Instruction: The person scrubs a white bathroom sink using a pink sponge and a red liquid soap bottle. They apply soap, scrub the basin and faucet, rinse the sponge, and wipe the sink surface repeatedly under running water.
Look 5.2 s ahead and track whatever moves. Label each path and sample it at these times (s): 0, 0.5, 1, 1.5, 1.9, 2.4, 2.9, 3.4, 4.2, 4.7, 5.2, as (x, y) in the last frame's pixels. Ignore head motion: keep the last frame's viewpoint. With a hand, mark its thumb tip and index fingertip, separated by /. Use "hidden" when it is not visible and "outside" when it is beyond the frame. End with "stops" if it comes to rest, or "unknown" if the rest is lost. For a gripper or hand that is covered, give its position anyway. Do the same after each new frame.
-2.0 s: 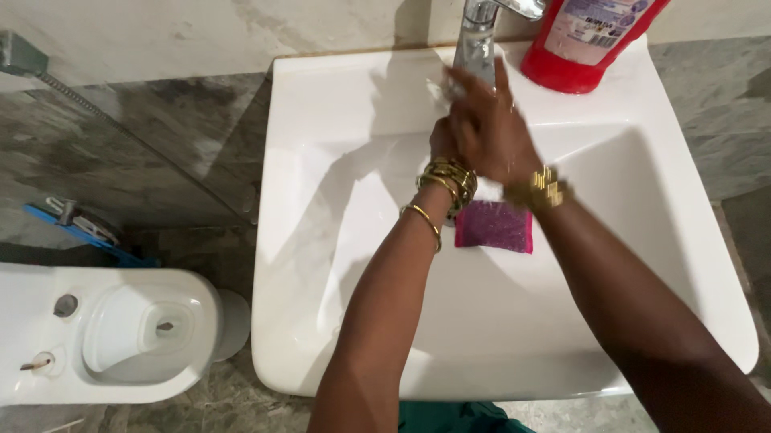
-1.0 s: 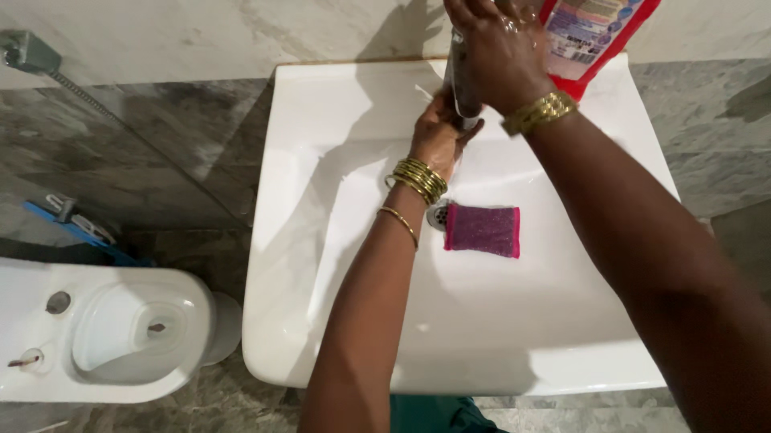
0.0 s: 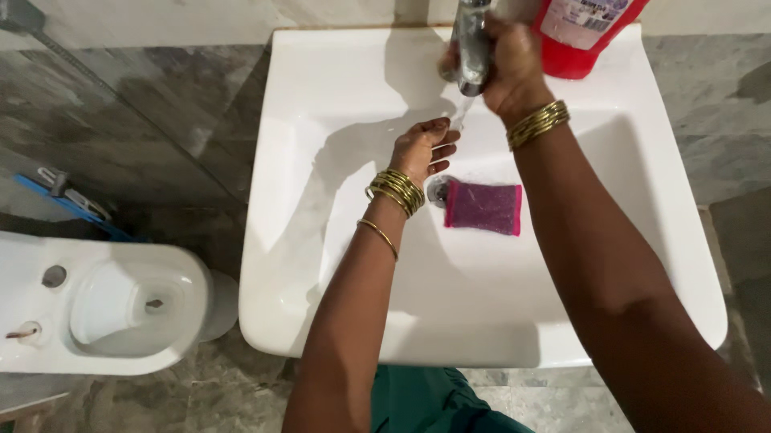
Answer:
pink and purple sponge: (483, 207) (483, 207) (483, 207) (465, 212) (432, 176) (442, 167) (436, 189) (441, 171) (436, 173) (439, 160) (438, 150)
left hand: (442, 129)/(447, 126) (428, 151)/(437, 144) (453, 163)/(453, 161) (451, 210)/(430, 195) (413, 155)/(398, 157) (437, 149)/(431, 140) (436, 160)/(424, 158) (441, 144)/(440, 132) (442, 143)/(461, 142) (450, 172)/(435, 145) (454, 163)/(445, 171)
right hand: (487, 21)/(464, 26) (463, 122)/(455, 122) (457, 88)/(457, 73) (457, 225)/(454, 185) (439, 177)/(436, 159) (448, 132)/(448, 133) (428, 145)/(422, 142) (429, 149)/(460, 110) (450, 121)/(446, 120) (448, 151)/(452, 126) (445, 138)/(459, 118)

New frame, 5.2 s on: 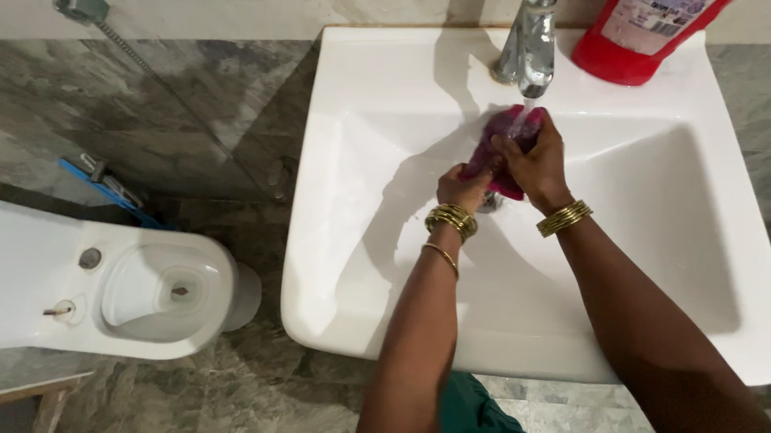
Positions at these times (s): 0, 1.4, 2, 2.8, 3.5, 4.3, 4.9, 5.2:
pink and purple sponge: (502, 150) (493, 158) (481, 147) (478, 165) (484, 179) (490, 176) (501, 169) (495, 166)
left hand: (499, 166)/(487, 173) (508, 188)/(491, 150) (485, 177)/(488, 173) (479, 152)/(481, 147) (479, 159)/(477, 157) (450, 139)/(485, 146) (479, 138)/(481, 144) (475, 141)/(500, 150)
right hand: (497, 139)/(512, 120) (485, 153)/(482, 140) (470, 162)/(487, 112) (485, 153)/(485, 132) (492, 116)/(494, 124) (469, 170)/(493, 126) (496, 115)/(492, 137) (493, 136)/(485, 129)

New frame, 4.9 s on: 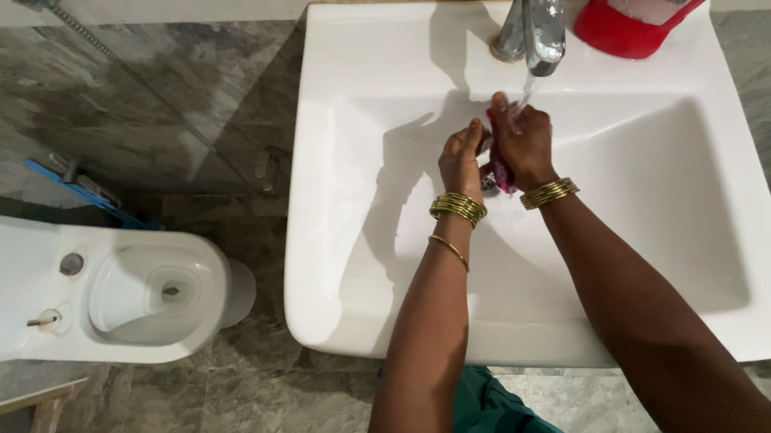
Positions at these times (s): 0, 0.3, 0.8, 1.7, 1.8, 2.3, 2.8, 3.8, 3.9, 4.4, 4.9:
pink and purple sponge: (500, 156) (493, 153) (494, 137) (474, 186) (485, 191) (485, 181) (481, 177) (477, 189) (481, 182) (474, 180) (563, 173)
left hand: (475, 123)/(476, 129) (471, 127)/(496, 135) (471, 130)/(470, 110) (457, 219)/(436, 162) (449, 231)/(429, 162) (451, 235)/(431, 162) (451, 237)/(432, 162) (451, 236)/(431, 160) (451, 235)/(431, 159) (451, 236)/(432, 158) (451, 221)/(430, 161)
right hand: (494, 99)/(489, 122) (491, 122)/(483, 114) (480, 127)/(494, 114) (489, 200)/(478, 174) (506, 202)/(484, 179) (507, 191)/(503, 173) (498, 190)/(490, 172) (489, 192)/(473, 175) (487, 186)/(478, 169) (483, 188)/(478, 170) (517, 178)/(511, 175)

